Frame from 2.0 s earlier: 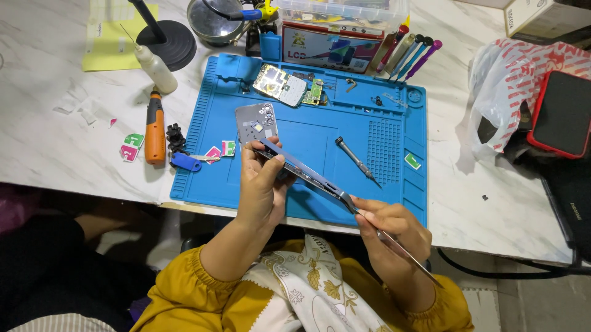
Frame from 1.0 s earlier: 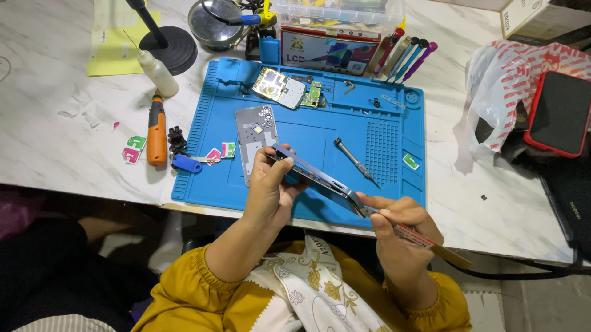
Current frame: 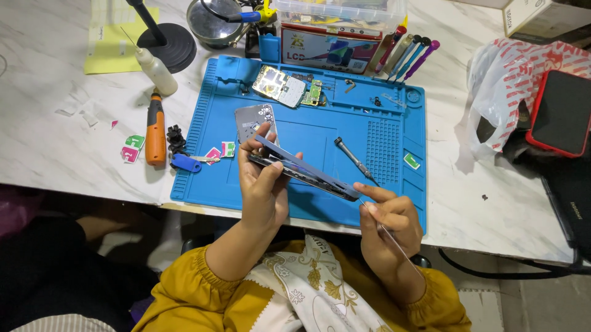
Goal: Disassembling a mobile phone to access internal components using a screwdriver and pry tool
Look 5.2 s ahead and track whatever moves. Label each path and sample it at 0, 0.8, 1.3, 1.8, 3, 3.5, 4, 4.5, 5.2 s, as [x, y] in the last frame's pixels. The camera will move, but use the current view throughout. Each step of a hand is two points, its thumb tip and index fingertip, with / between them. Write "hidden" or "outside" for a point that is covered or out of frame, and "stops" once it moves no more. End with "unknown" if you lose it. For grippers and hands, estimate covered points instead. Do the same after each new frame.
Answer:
phone body with exposed battery and boards: [303, 177] [279, 188] [272, 177] [275, 177] [298, 190] [287, 201] [287, 202] [285, 202] [294, 185]
blue phone midframe: [307, 167] [300, 183] [301, 182] [302, 184] [307, 199] [289, 215] [288, 217] [287, 217] [291, 197]
flat metal pry tool: [392, 240] [363, 219] [381, 196] [373, 205] [369, 219] [369, 204] [375, 201] [378, 202] [389, 197]
left hand: [281, 165]/[260, 149] [294, 201]/[280, 186] [269, 188]/[274, 171] [280, 194]/[278, 172] [282, 205]/[305, 188] [259, 209]/[272, 211] [258, 210]/[269, 213] [257, 207]/[265, 213] [260, 186]/[271, 171]
right hand: [366, 206]/[370, 215] [344, 190]/[337, 174] [363, 169]/[343, 161] [342, 177]/[338, 167] [346, 206]/[336, 185] [341, 216]/[345, 208] [341, 209]/[338, 209] [347, 210]/[342, 211] [359, 202]/[359, 199]

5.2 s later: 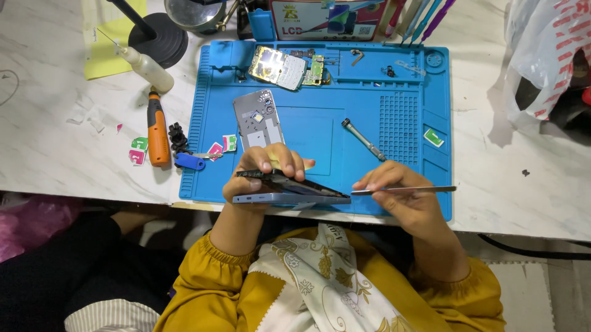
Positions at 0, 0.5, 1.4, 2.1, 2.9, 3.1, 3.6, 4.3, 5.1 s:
phone body with exposed battery and boards: [294, 184] [271, 146] [309, 169] [294, 166] [279, 172] [277, 172] [269, 148] [300, 75] [323, 85]
blue phone midframe: [291, 197] [299, 166] [341, 170] [301, 172] [275, 179] [274, 180] [265, 155] [301, 76] [328, 86]
flat metal pry tool: [404, 190] [391, 145] [388, 151] [388, 151] [393, 148] [392, 143] [402, 133] [449, 79] [391, 149]
left hand: [258, 187]/[266, 172] [267, 159]/[274, 116] [309, 202]/[299, 130] [246, 194]/[311, 136] [240, 142]/[292, 118] [242, 141]/[295, 117] [232, 114]/[289, 128] [248, 46]/[311, 34] [266, 55]/[321, 55]
right hand: [370, 195]/[370, 193] [398, 154]/[413, 132] [322, 207]/[359, 142] [311, 222]/[341, 158] [384, 169]/[397, 143] [396, 161]/[393, 142] [422, 150]/[417, 116] [472, 75]/[471, 81] [395, 158]/[395, 154]

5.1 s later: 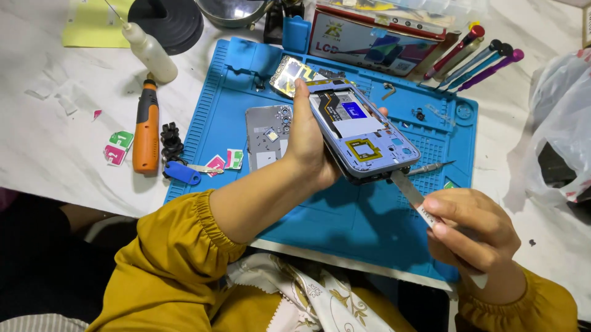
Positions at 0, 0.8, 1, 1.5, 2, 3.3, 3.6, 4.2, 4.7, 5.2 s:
phone body with exposed battery and boards: [356, 124] [364, 135] [365, 136] [365, 137] [367, 140] [356, 128] [361, 147] [363, 176] [357, 180] [357, 180]
blue phone midframe: [361, 127] [368, 139] [369, 140] [369, 143] [370, 146] [401, 104] [535, 54] [540, 56] [451, 89] [407, 107]
flat metal pry tool: [430, 218] [451, 202] [454, 203] [434, 219] [427, 221] [436, 164] [452, 164] [455, 171] hidden hidden
left hand: [297, 80]/[358, 91] [309, 86]/[382, 111] [309, 88]/[379, 107] [314, 89]/[380, 109] [317, 91]/[384, 114] [314, 107]/[368, 80] [339, 92]/[373, 111] [368, 131]/[362, 118] [386, 125]/[391, 108] [389, 128]/[384, 110]
right hand: [432, 229]/[438, 227] [437, 193]/[449, 192] [439, 196]/[452, 192] [430, 215]/[432, 207] [427, 217]/[428, 210] [415, 190]/[423, 143] [566, 138]/[489, 103] outside/[508, 101] [513, 175]/[456, 120] [475, 174]/[423, 134]

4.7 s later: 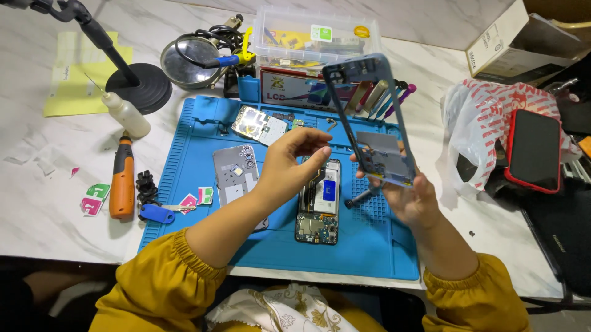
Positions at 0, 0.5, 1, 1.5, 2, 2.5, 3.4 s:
blue phone midframe: [369, 120] [343, 136] [338, 131] [348, 129] [347, 140] [346, 158] [209, 179]
left hand: [329, 151]/[330, 138] [331, 153]/[325, 140] [301, 127]/[313, 117] [289, 121]/[298, 102] [338, 164]/[345, 159] [339, 162]/[334, 158] [191, 157]/[186, 164]
right hand: [423, 176]/[379, 142] [400, 180]/[360, 155] [356, 184]/[385, 142] [352, 189]/[396, 159] [367, 193]/[400, 145] [386, 189]/[380, 145] [419, 167]/[404, 138]

